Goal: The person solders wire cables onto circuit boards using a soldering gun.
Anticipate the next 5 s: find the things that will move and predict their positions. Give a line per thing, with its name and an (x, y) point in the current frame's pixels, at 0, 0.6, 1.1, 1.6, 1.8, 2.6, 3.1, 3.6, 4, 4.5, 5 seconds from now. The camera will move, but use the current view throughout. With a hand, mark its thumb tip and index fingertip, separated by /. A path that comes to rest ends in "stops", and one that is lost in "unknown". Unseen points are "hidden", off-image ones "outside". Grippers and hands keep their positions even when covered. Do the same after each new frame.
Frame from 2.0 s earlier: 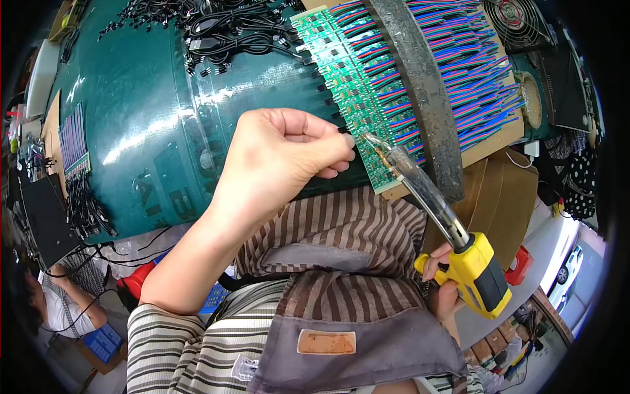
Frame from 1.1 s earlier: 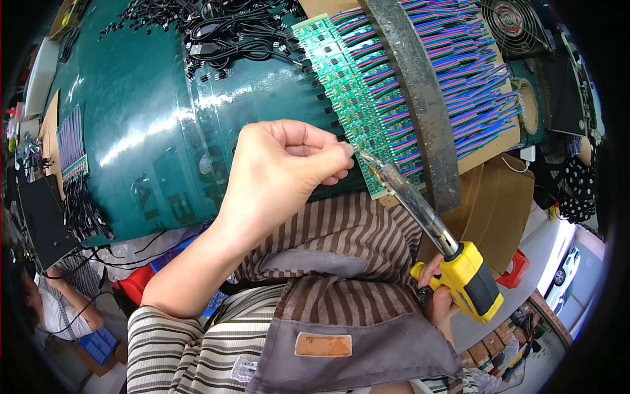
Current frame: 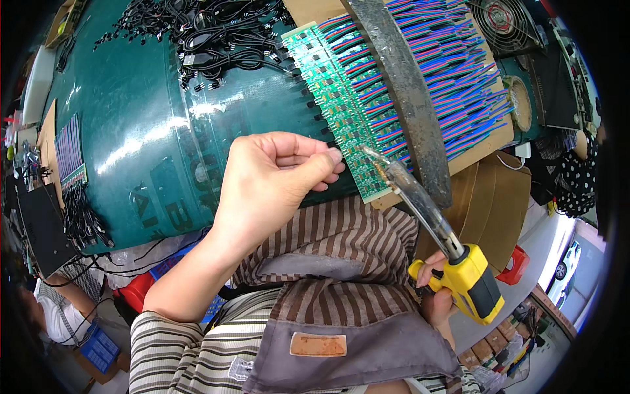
yellow soldering gun: (461, 261) (540, 215) (541, 207) (536, 197) (538, 194) (512, 203) (496, 204) (408, 205) (401, 180) (424, 262) (442, 269)
small black three-pin component: hidden hidden hidden hidden (201, 86) (343, 159) (414, 249) hidden hidden hidden (348, 176)
left hand: (334, 153)/(331, 154) (317, 153)/(313, 156) (233, 76)/(217, 40) (196, 21)/(185, 16) (202, 91)/(195, 84) (325, 168)/(326, 139) (398, 255)/(400, 244) (358, 238)/(356, 231) (358, 230)/(361, 223) (316, 172)/(313, 175) (338, 166)/(336, 171)
right hand: (427, 274)/(431, 262) (518, 224)/(520, 209) (521, 230)/(519, 210) (517, 226)/(512, 203) (519, 229)/(514, 203) (462, 256)/(475, 217) (412, 253)/(446, 218) (386, 267)/(410, 217) (386, 253)/(429, 206) (406, 280)/(429, 263) (413, 289)/(411, 276)

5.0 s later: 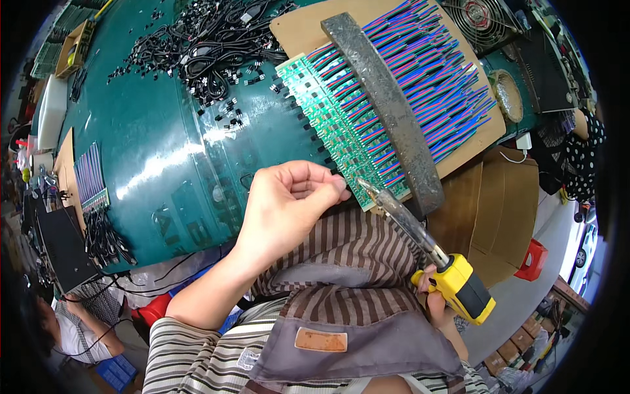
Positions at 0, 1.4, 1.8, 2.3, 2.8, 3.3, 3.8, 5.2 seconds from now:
yellow soldering gun: (451, 270) (466, 263) (471, 258) (472, 257) (470, 260) (485, 248) (471, 207) (453, 274)
small black three-pin component: (348, 187) (340, 172) stops
small black three-pin component: hidden hidden hidden (242, 133) (355, 192) (359, 205) (399, 254) (345, 180)
left hand: (339, 180)/(338, 185) (342, 177)/(340, 180) (228, 136)/(219, 124) (236, 139)/(231, 135) (349, 189)/(351, 197) (348, 201)/(350, 206) (387, 262)/(387, 252) (350, 184)/(345, 192)
right hand: (423, 291)/(422, 279) (444, 295)/(441, 256) (454, 294)/(440, 244) (455, 292)/(440, 239) (450, 296)/(441, 256) (420, 287)/(444, 249) (402, 259)/(425, 226) (426, 294)/(429, 278)

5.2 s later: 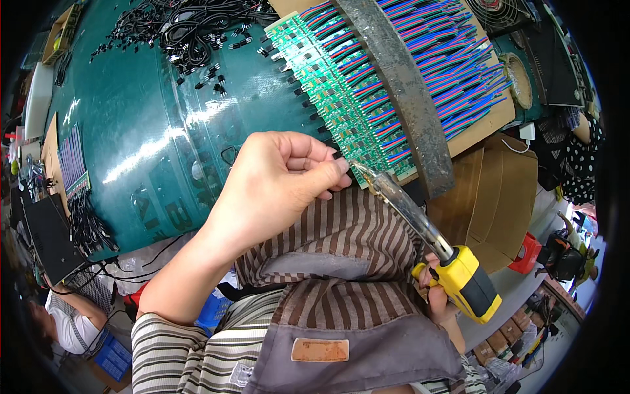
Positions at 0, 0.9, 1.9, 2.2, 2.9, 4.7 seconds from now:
yellow soldering gun: (453, 264) (472, 268) (459, 267) (483, 264) (491, 207) (465, 275)
small black three-pin component: (339, 156) hidden (348, 168) stops
small black three-pin component: hidden hidden (272, 126) (365, 205) (409, 259) (345, 165)
left hand: (344, 161)/(339, 170) (332, 167)/(330, 167) (265, 136)/(264, 126) (348, 218)/(349, 203) (387, 271)/(403, 255) (346, 174)/(338, 178)
right hand: (424, 284)/(427, 267) (444, 298)/(455, 251) (430, 291)/(432, 270) (454, 295)/(449, 258) (413, 256)/(427, 232) (435, 294)/(433, 279)

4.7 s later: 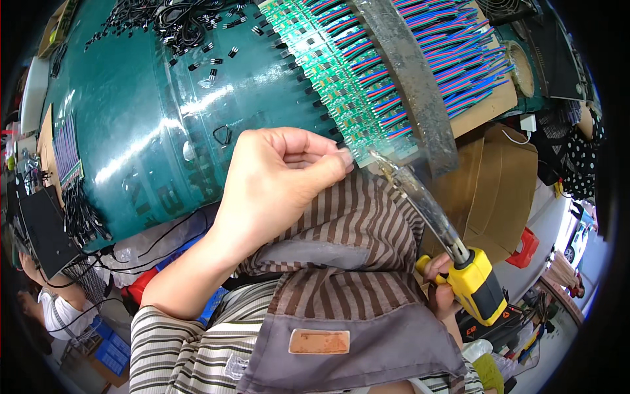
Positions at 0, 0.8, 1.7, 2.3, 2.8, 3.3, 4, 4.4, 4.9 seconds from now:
yellow soldering gun: (467, 266) (459, 263) (480, 261) (544, 151) (558, 165) (551, 134) hidden hidden hidden
left hand: (343, 155)/(335, 160) (345, 157)/(340, 157) (344, 153)/(339, 156) (321, 159)/(319, 163) (337, 178)/(334, 171) outside unknown
right hand: (436, 285)/(433, 269) (429, 283)/(429, 269) (445, 281)/(442, 261) (528, 167)/(527, 162) (545, 214)/(532, 179) (546, 217)/(520, 163) outside unknown

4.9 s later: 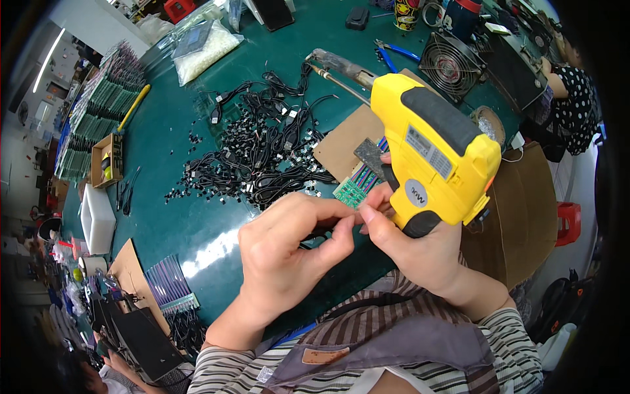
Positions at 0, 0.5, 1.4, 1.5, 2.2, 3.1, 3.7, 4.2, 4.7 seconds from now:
yellow soldering gun: (402, 106) (395, 120) (479, 157) (481, 195) (456, 234) (466, 225) (463, 232) (465, 239) (472, 223)
coiled black USB cable: (317, 234) (321, 239) (315, 216) (322, 209) (326, 209) hidden hidden hidden hidden
left hand: (343, 227)/(340, 220) (345, 219)/(341, 208) (330, 198)/(327, 197) (331, 194)/(329, 194) (336, 195)/(332, 193) unknown
right hand: (364, 216)/(372, 202) (366, 215)/(373, 188) (460, 234)/(450, 205) (465, 253)/(451, 226) (444, 276)/(436, 261) (467, 263)/(448, 245) (465, 270)/(449, 254) (448, 282)/(456, 264) (459, 266)/(449, 248)

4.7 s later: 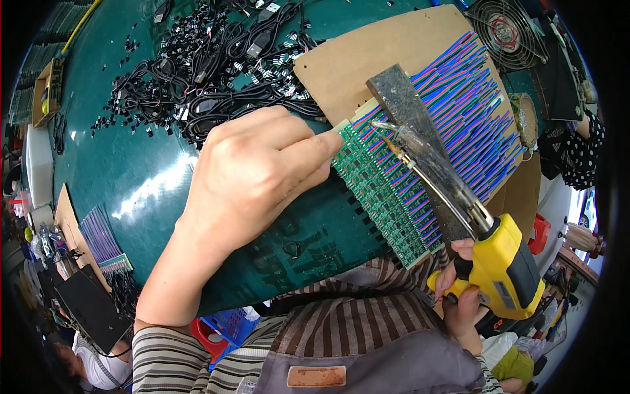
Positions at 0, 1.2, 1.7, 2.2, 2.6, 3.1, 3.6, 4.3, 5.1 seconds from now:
yellow soldering gun: (494, 239) (485, 225) (487, 229) (474, 239) (464, 242) (488, 244) (472, 248) (472, 257) (502, 231)
coiled black USB cable: hidden (189, 12) (298, 177) (307, 181) (307, 182) (309, 181) (322, 178) hidden hidden
left hand: (320, 159)/(327, 142) (223, 11)/outside (324, 172)/(337, 155) (328, 170)/(336, 156) (326, 170)/(335, 156) (324, 170)/(334, 156) (324, 169)/(328, 157) (331, 171)/(336, 163) (326, 187)/(347, 160)
right hand: (468, 293)/(453, 252) (472, 283)/(455, 243) (468, 292)/(454, 245) (457, 295)/(448, 258) (443, 289)/(441, 271) (461, 312)/(453, 254) (452, 310)/(447, 263) (448, 303)/(443, 281) (488, 286)/(474, 245)

